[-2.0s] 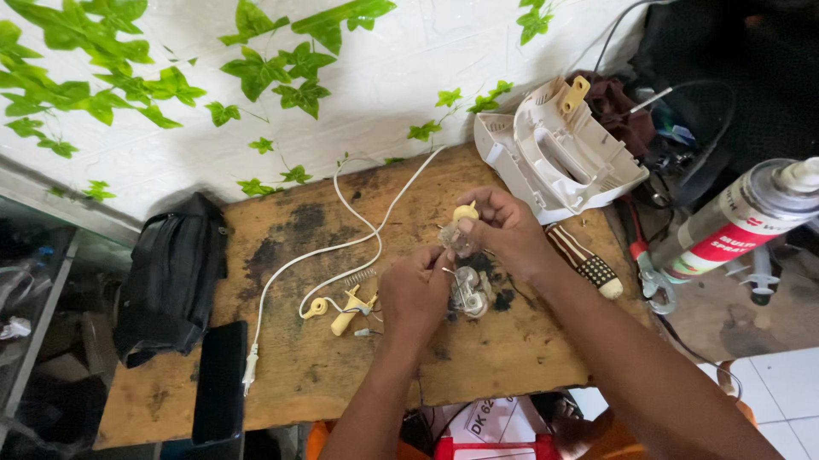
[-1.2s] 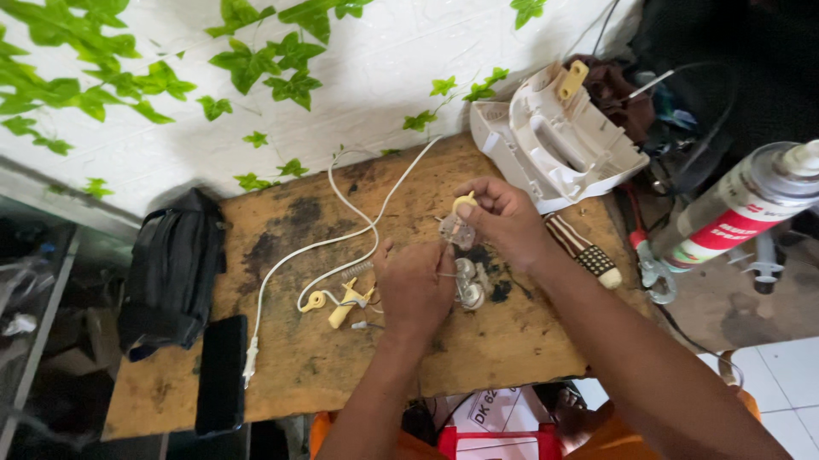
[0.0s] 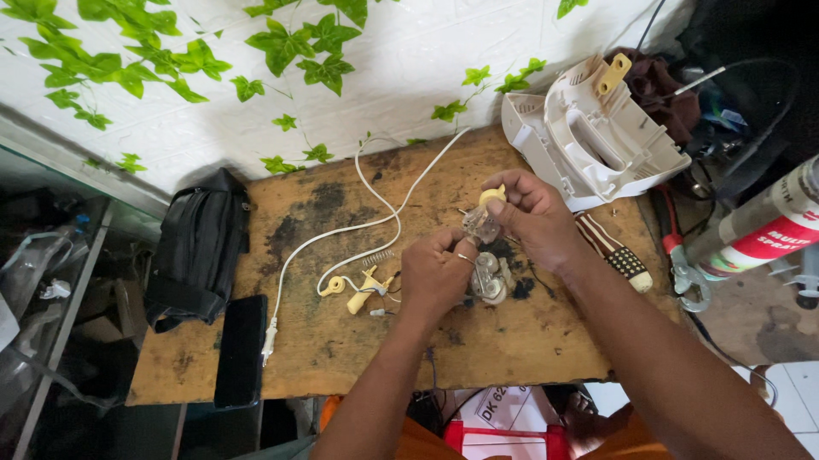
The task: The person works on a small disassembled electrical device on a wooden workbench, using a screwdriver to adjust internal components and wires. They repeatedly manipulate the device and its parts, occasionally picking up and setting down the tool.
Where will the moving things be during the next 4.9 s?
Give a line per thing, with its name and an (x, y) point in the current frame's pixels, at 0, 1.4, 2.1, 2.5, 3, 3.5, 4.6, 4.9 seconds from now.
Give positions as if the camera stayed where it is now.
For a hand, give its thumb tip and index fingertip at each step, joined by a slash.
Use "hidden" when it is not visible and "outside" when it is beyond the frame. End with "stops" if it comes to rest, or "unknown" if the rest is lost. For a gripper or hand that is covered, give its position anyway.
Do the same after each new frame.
left hand: (469, 242)/(475, 247) (481, 245)/(477, 242) (477, 244)/(474, 254) (479, 245)/(477, 245) (481, 242)/(482, 239) (476, 240)/(480, 243) (480, 240)/(479, 231) (481, 240)/(479, 230)
right hand: (490, 200)/(488, 185) (492, 197)/(491, 182) (494, 197)/(491, 186) (496, 192)/(493, 183) (494, 196)/(494, 182) (495, 199)/(494, 187) (514, 178)/(495, 182) (511, 181)/(493, 183)

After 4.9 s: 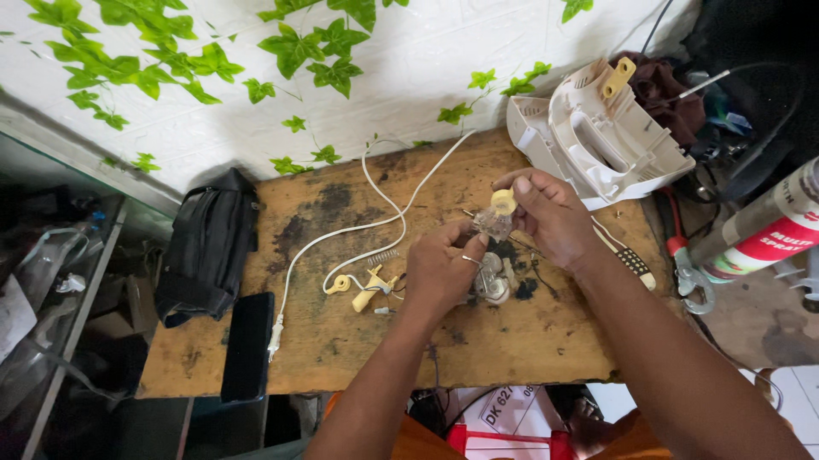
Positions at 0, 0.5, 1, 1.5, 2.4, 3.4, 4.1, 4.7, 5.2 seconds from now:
left hand: (486, 238)/(484, 229) (476, 251)/(474, 238) (421, 287)/(419, 265) (468, 237)/(465, 217) (492, 251)/(496, 243) (488, 247)/(488, 251) (487, 250)/(488, 249) (493, 255)/(486, 245) (490, 258)/(489, 246)
right hand: (517, 181)/(499, 182) (520, 185)/(507, 186) (519, 184)/(505, 189) (515, 182)/(499, 186) (516, 181)/(512, 196) (502, 197)/(494, 199) (506, 187)/(488, 200) (511, 186)/(496, 200) (513, 182)/(499, 197)

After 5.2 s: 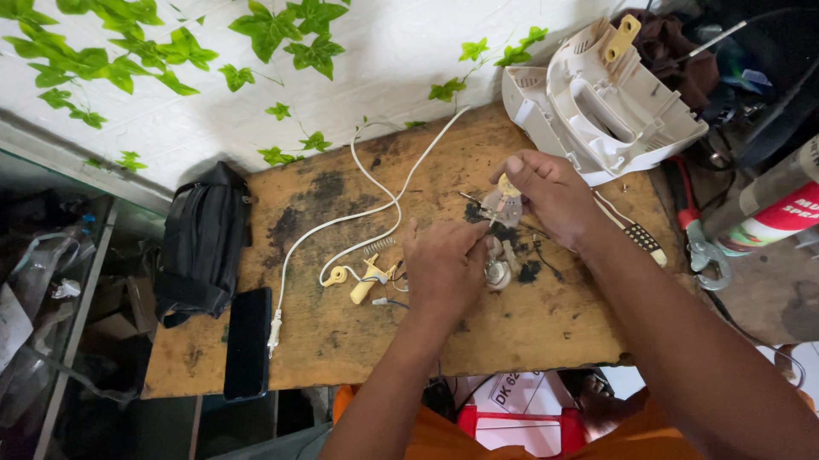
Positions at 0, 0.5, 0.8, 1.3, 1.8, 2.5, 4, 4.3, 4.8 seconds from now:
left hand: (489, 241)/(487, 228) (487, 241)/(489, 227) (480, 237)/(478, 221) (484, 238)/(492, 216) (407, 256)/(416, 240) (484, 290)/(483, 273) (460, 236)/(468, 219) (457, 265)/(475, 249) (472, 259)/(461, 234)
right hand: (509, 159)/(495, 176) (503, 165)/(501, 176) (508, 181)/(489, 184) (508, 174)/(490, 173) (508, 170)/(497, 175) (510, 174)/(499, 178) (516, 159)/(498, 163) stops

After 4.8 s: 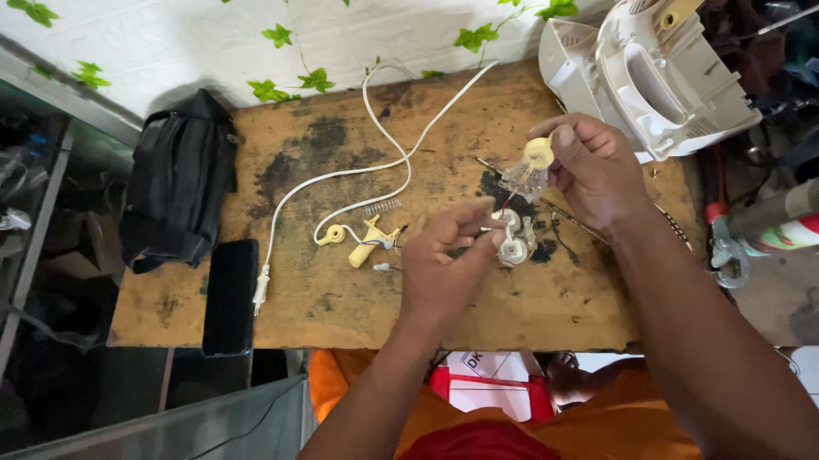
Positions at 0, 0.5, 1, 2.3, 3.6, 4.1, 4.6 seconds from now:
clear plastic rotary switch with yellow knob and wires: (530, 171) (529, 171) (528, 173) (528, 169) (517, 168) (517, 157) (487, 153)
left hand: (503, 235)/(491, 205) (490, 220)/(480, 179) (495, 210)/(476, 167) (505, 217)/(502, 207) (510, 215)/(515, 204) (503, 167)/(480, 148) (487, 166)/(483, 156)
right hand: (557, 126)/(533, 131) (552, 134)/(536, 129) (549, 133)/(534, 128) (549, 129)/(535, 129) (526, 162)/(518, 128) (526, 152)/(521, 128) (529, 149)/(527, 153)

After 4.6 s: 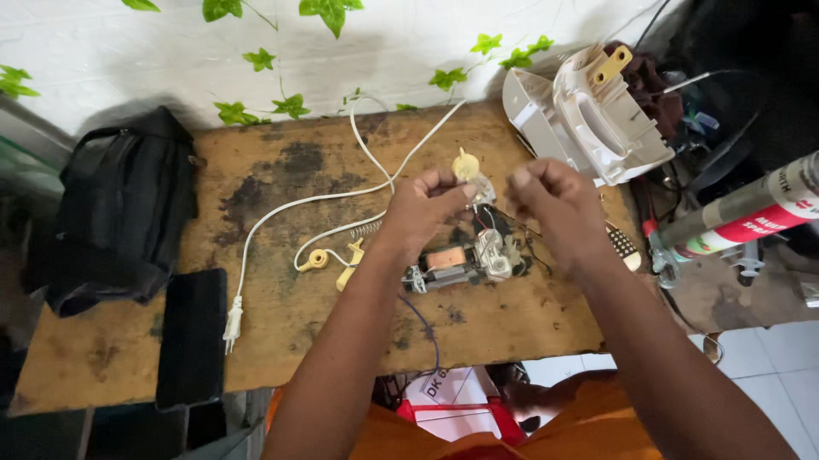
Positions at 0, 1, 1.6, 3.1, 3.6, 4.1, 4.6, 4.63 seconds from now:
clear plastic rotary switch with yellow knob and wires: (473, 179) (460, 184) stops
left hand: (476, 190)/(468, 182) (469, 193)/(460, 188) (465, 193)/(454, 188) (465, 193)/(455, 192) (469, 195)/(457, 196) (469, 194)/(456, 191) (469, 194)/(460, 185) (469, 194)/(461, 184)
right hand: (517, 175)/(512, 179) (501, 212)/(499, 203) (528, 217)/(516, 209) (476, 216)/(481, 209) (476, 212)/(480, 205) (483, 210)/(485, 204) stops

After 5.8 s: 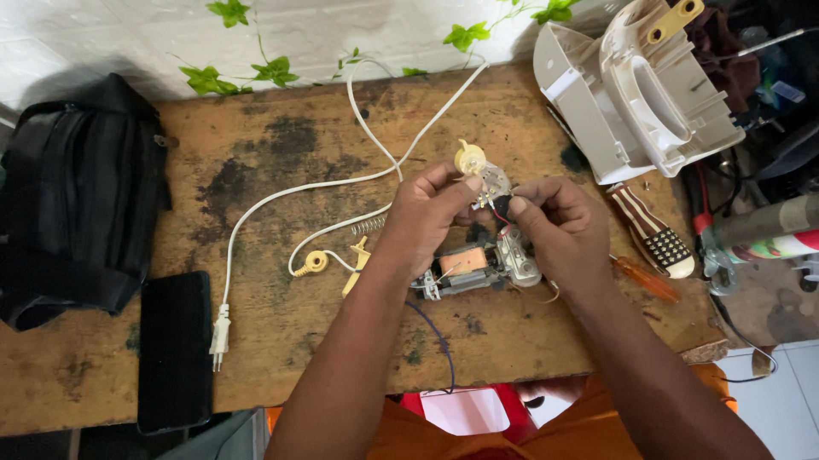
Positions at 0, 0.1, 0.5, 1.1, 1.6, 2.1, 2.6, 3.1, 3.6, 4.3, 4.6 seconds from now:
left hand: (482, 180)/(483, 166) (485, 181)/(484, 167) (485, 182)/(486, 170) (479, 184)/(476, 147) (496, 198)/(470, 141) (485, 189)/(462, 140) (482, 193)/(463, 143) (491, 195)/(469, 133) (489, 191)/(460, 145) (486, 188)/(459, 138) (479, 188)/(460, 135)

